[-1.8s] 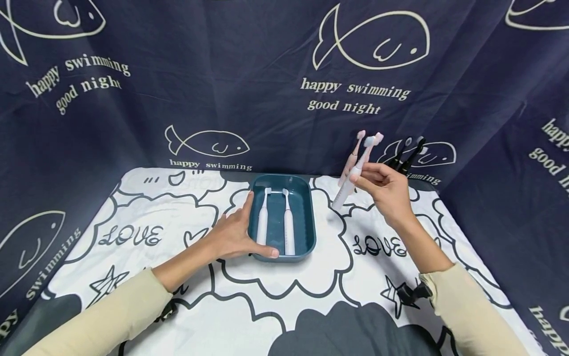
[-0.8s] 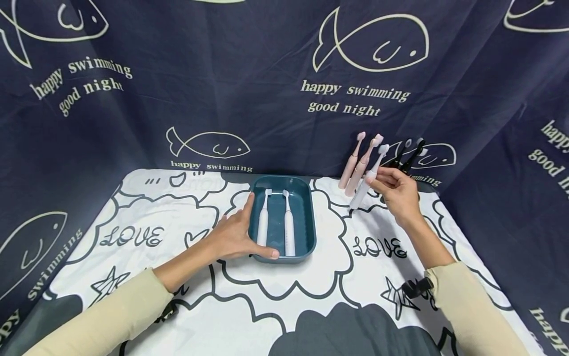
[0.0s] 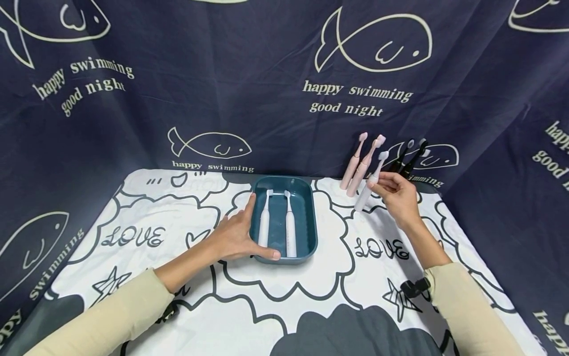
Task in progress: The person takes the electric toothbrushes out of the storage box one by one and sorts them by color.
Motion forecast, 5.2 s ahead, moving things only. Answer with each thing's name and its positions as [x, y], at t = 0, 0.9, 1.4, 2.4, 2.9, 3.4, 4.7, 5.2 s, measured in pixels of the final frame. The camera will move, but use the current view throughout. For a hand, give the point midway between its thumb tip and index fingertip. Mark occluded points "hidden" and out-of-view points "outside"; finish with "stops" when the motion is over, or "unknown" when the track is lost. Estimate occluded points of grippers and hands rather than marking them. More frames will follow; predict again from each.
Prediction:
right hand: [377, 180] [378, 182] [378, 184] [382, 190] [382, 199] [370, 207] [343, 203] [335, 201]

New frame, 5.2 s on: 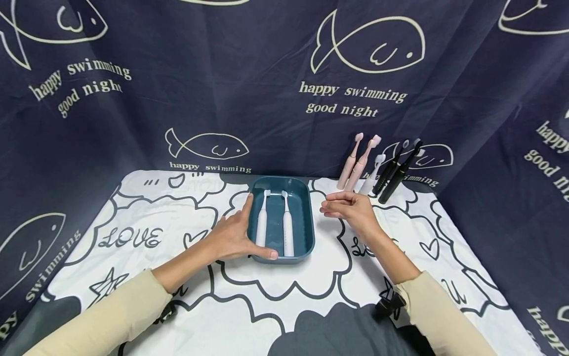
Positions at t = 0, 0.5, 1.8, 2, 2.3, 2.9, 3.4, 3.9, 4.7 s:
white electric toothbrush: [287, 225] [287, 225] [287, 225] [287, 225] [287, 225] [288, 225] [285, 226] [279, 226] [270, 223]
right hand: [332, 201] [323, 201] [297, 202] [295, 197] [293, 195] [289, 201] [286, 210] [281, 224] [272, 222]

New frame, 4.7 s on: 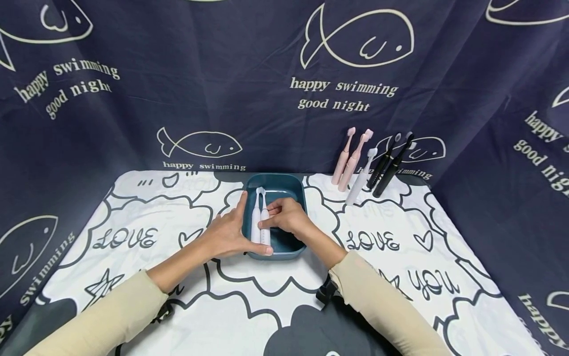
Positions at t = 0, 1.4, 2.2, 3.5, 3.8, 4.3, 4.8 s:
white electric toothbrush: [265, 220] [267, 223] [267, 222] [269, 210] [275, 205] [284, 201] [297, 196]
right hand: [267, 219] [267, 218] [268, 220] [272, 202] [278, 199] [290, 196] [303, 192]

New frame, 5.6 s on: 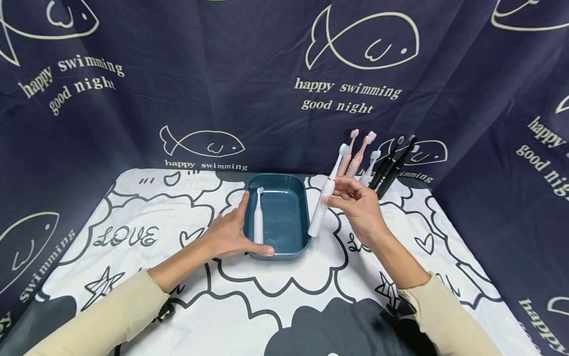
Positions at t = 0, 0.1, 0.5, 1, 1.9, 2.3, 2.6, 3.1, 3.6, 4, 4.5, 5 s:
white electric toothbrush: [327, 194] [330, 194] [344, 192] [359, 189] [378, 186] [381, 184] [380, 185] [377, 183] stops
right hand: [334, 192] [337, 193] [350, 192] [367, 191] [387, 187] [389, 185] [388, 184] stops

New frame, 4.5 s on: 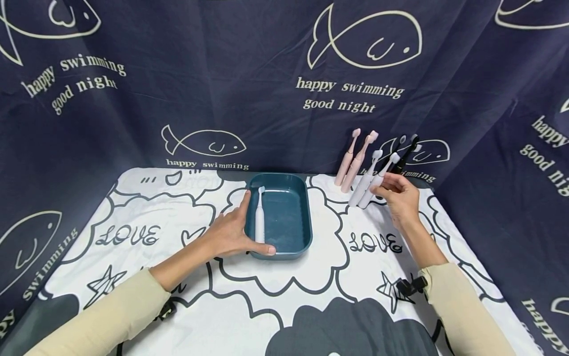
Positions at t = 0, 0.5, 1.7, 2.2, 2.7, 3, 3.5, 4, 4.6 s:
right hand: [382, 182] [385, 183] [389, 196] [380, 199] [367, 200] [358, 201] [350, 199] [338, 195] [321, 194]

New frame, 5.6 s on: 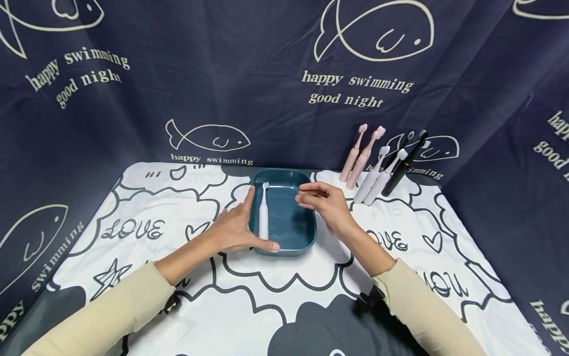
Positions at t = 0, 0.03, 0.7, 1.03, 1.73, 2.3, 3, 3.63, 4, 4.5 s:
right hand: [305, 193] [304, 193] [291, 196] [285, 198] [277, 203] [273, 207] [268, 217] stops

